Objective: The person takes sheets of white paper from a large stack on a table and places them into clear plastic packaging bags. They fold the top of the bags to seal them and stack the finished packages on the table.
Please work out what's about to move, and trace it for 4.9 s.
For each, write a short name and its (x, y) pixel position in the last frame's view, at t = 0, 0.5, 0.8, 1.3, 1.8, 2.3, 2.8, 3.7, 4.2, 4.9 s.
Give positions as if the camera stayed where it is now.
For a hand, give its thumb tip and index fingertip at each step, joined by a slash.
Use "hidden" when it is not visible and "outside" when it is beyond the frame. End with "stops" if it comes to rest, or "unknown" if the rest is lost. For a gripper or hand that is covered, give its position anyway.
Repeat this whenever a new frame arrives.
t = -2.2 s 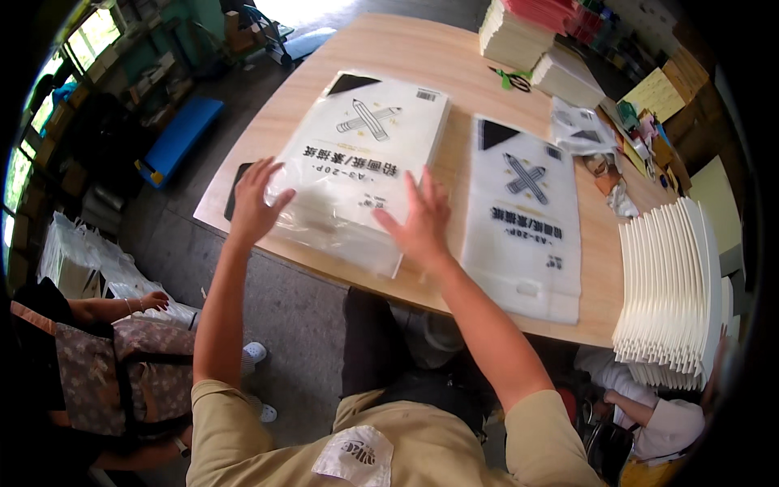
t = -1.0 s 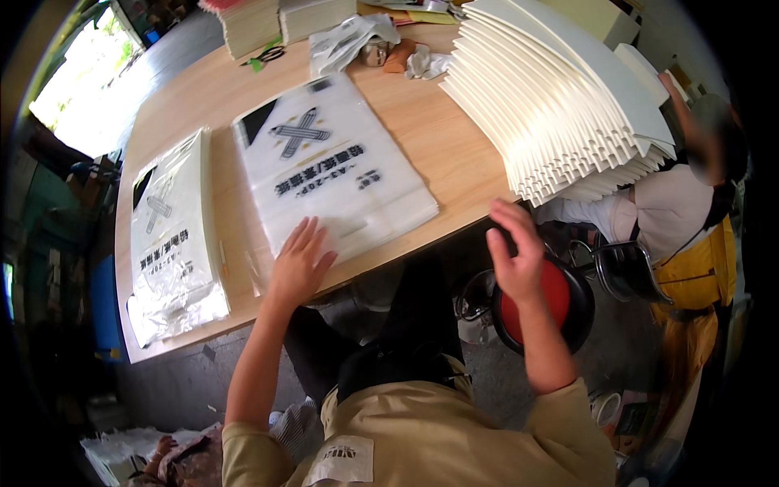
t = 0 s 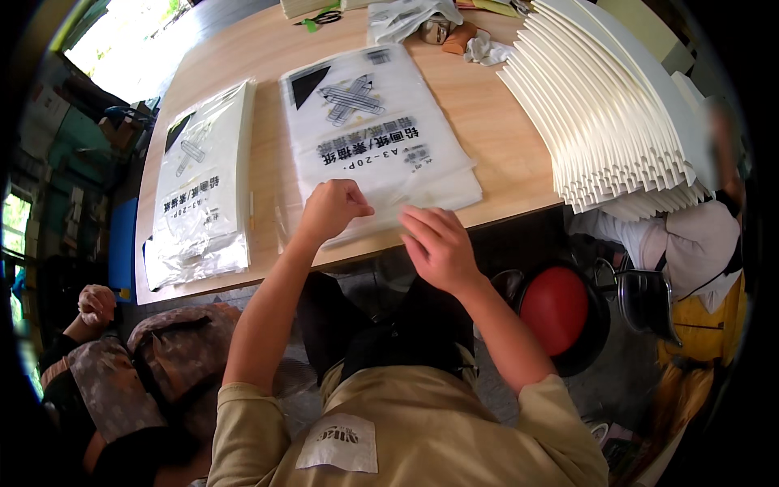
clear printed plastic bag: (371, 140) (374, 142) (372, 136) (376, 140) (373, 143) (380, 148) (416, 142) (417, 116) (401, 105) (386, 120)
left hand: (367, 208)/(358, 207) (371, 177)/(364, 177) (382, 183)/(373, 187) (355, 164)/(354, 166) (374, 197)/(378, 184) (380, 177)/(391, 165) (393, 171)/(414, 154) (377, 256)/(408, 227) (360, 203)/(384, 175) (333, 129)/(359, 101)
right hand: (413, 233)/(408, 219) (416, 241)/(411, 230) (396, 210)/(391, 191) (422, 212)/(415, 204) (426, 229)/(423, 220) (424, 226)/(416, 214) (385, 145)/(383, 132) (421, 66)/(391, 71) (382, 83)/(369, 85) (353, 153)/(364, 146)

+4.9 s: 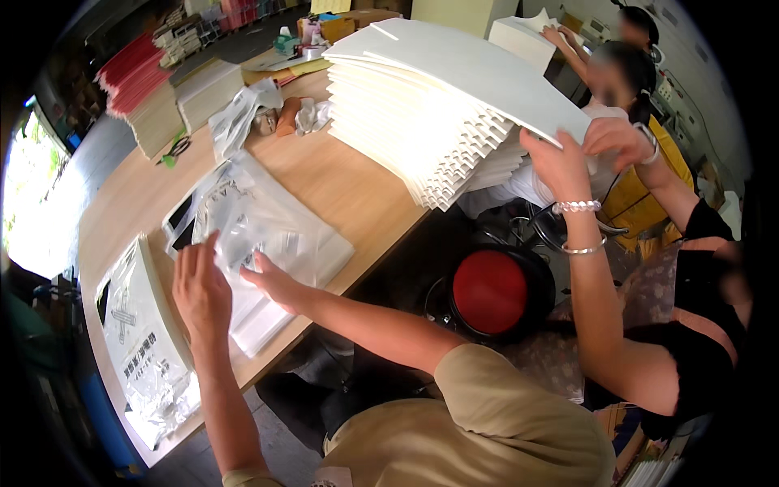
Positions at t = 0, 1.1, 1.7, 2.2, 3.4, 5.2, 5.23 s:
clear printed plastic bag: (253, 229) (253, 222) (253, 222) (253, 222) (253, 222) (315, 272) (311, 267)
left hand: (208, 267)/(214, 238) (323, 334)/(296, 290) (227, 366)/(209, 353) (258, 363)/(241, 349) (296, 360)/(286, 343) (302, 366)/(275, 337) (296, 366)/(267, 337)
right hand: (238, 272)/(247, 259) (328, 309)/(318, 288) (284, 222)/(296, 216) (279, 256)/(281, 251) (396, 351)/(390, 351) (418, 304)/(400, 282) (414, 299)/(396, 276)

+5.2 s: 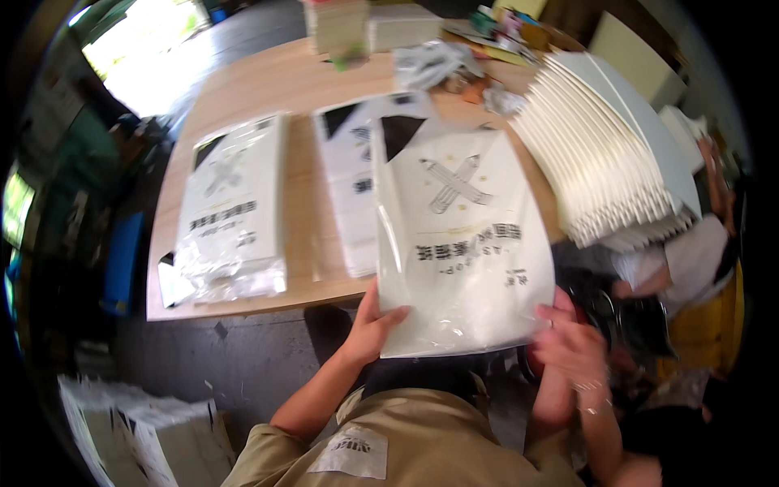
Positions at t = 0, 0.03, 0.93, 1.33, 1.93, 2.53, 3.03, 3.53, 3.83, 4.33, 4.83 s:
clear printed plastic bag: (463, 234) (461, 227) (400, 195) (397, 212) (395, 212) (245, 188) (233, 208) stops
clear printed plastic bag: (355, 183) (355, 183) (355, 183) (355, 183) (355, 183) (355, 183) (355, 183) (394, 185) stops
left hand: (406, 309)/(395, 269) (402, 306)/(388, 265) (348, 272)/(353, 268) (342, 300)/(349, 298) (352, 279)/(346, 257) (193, 254)/(187, 238) (188, 269)/(171, 255) (415, 245)/(403, 214) (426, 268)/(413, 235) (403, 256)/(400, 249) (406, 252)/(389, 244)
right hand: (535, 312)/(528, 285) (535, 305)/(527, 278) (493, 237)/(480, 254) (488, 263)/(478, 281) (476, 261)/(471, 270) (310, 227)/(314, 239) (359, 239)/(365, 233) (438, 244)/(443, 212) (437, 244)/(441, 215) (458, 233)/(462, 206) (433, 255)/(427, 241)

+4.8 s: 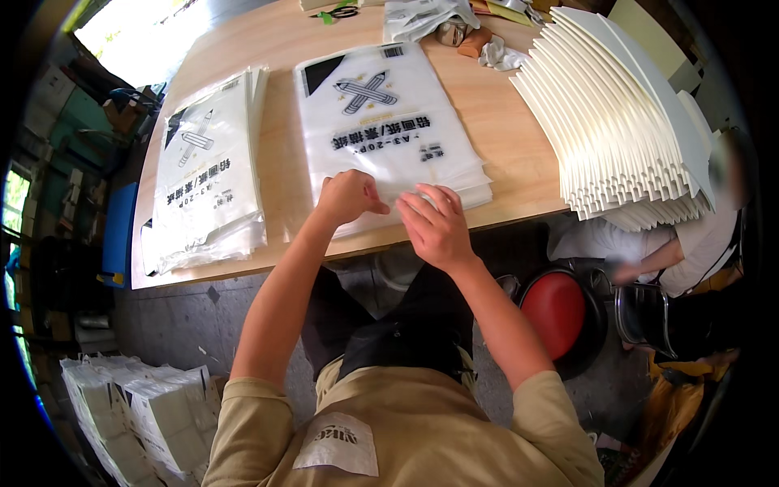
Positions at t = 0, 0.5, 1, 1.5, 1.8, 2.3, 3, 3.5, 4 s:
clear printed plastic bag: (382, 136) (383, 135) (382, 132) (380, 133) (376, 134) (386, 127) (413, 102) (423, 122) (441, 109)
left hand: (385, 213)/(366, 203) (382, 205)/(373, 200) (382, 183)/(369, 186) (373, 166)/(369, 172) (359, 146)/(362, 154) (385, 163)/(380, 159) (375, 141)/(367, 144) (426, 180)/(421, 179) (466, 249)/(469, 243)
right hand: (411, 216)/(404, 200) (410, 220)/(402, 211) (406, 222)/(405, 217) (395, 212)/(393, 206) (402, 224)/(399, 216) (398, 205)/(389, 184) (410, 108)/(414, 99) (411, 101)/(422, 86) (390, 57)/(413, 37)

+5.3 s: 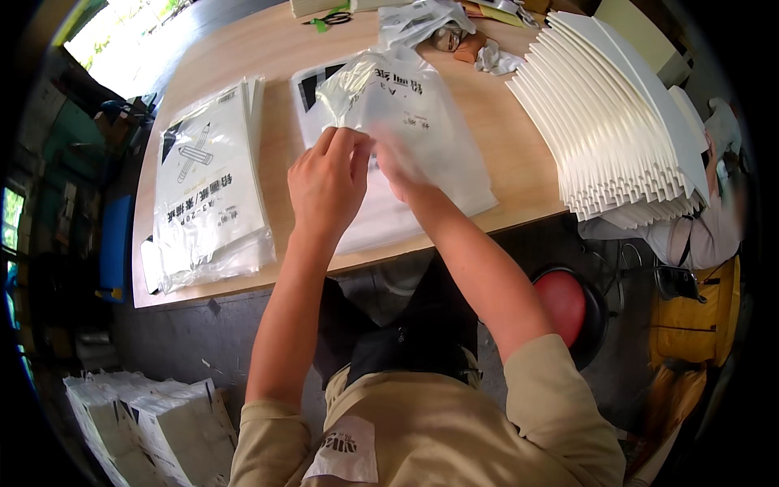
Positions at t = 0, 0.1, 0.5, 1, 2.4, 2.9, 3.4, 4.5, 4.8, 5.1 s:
bunch of white paper sheets: hidden hidden hidden (664, 108) (684, 141) (637, 195) (567, 191) (401, 153) (415, 186) (444, 193)
left hand: (364, 144)/(358, 144) (366, 149)/(359, 149) (389, 183)/(382, 148) (402, 216)/(411, 178) (628, 175)/(626, 184) (598, 176)/(597, 157) (481, 245)/(482, 197) (337, 289)/(350, 233) (422, 306)/(415, 220) (479, 293)/(427, 210)
right hand: (371, 135)/(365, 125) (376, 132)/(374, 118) (434, 144)/(425, 131) (502, 258)/(488, 238) (680, 221)/(685, 223) (709, 277)/(700, 253) (625, 291)/(622, 267) (474, 250)/(467, 229) (487, 270)/(480, 249) (508, 304)/(494, 248)

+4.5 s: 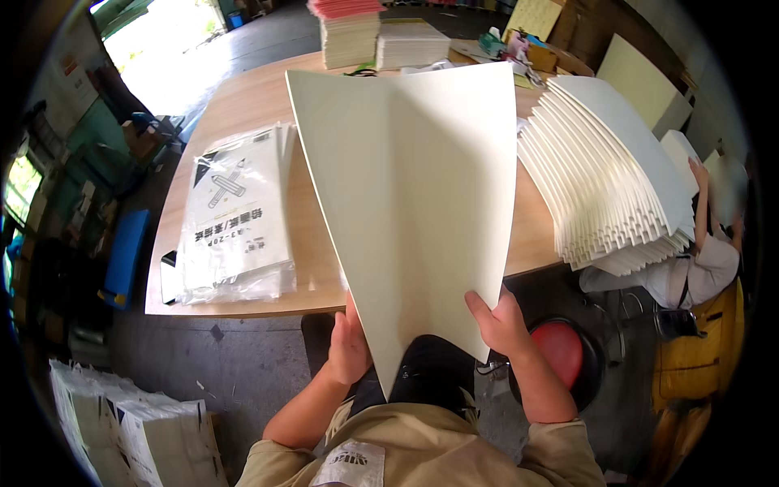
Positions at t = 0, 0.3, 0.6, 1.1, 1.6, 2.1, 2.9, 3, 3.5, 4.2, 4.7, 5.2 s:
clear printed plastic bag: (412, 189) (412, 189) (412, 189) (412, 189) (412, 189) (415, 195) (421, 192) (416, 189) (425, 192) (425, 189) (419, 194) (453, 232)
bunch of white paper sheets: (414, 207) (424, 236) (448, 242) (428, 271) (443, 270) (563, 304) (498, 300) (497, 305) (493, 312) (513, 308) (495, 302) (486, 271)
left hand: (353, 314)/(366, 270) (424, 336)/(422, 265) (474, 328)/(433, 258) (442, 337)/(430, 298) (463, 335)/(449, 302) (419, 278)/(420, 261) (425, 243)/(421, 238) (426, 239)/(421, 236) (433, 226)/(422, 237) (442, 243)/(432, 245) (488, 241)/(474, 244) (529, 334)/(529, 323)
right hand: (471, 292)/(466, 275) (482, 310)/(477, 294) (498, 337)/(489, 291) (473, 359)/(473, 311) (496, 334)/(492, 320) (582, 343)/(580, 335) (534, 355)/(541, 345) (531, 355)/(539, 346) (532, 359)/(540, 346) (538, 346)/(541, 341) (513, 331)/(525, 323) (513, 321)/(521, 318)

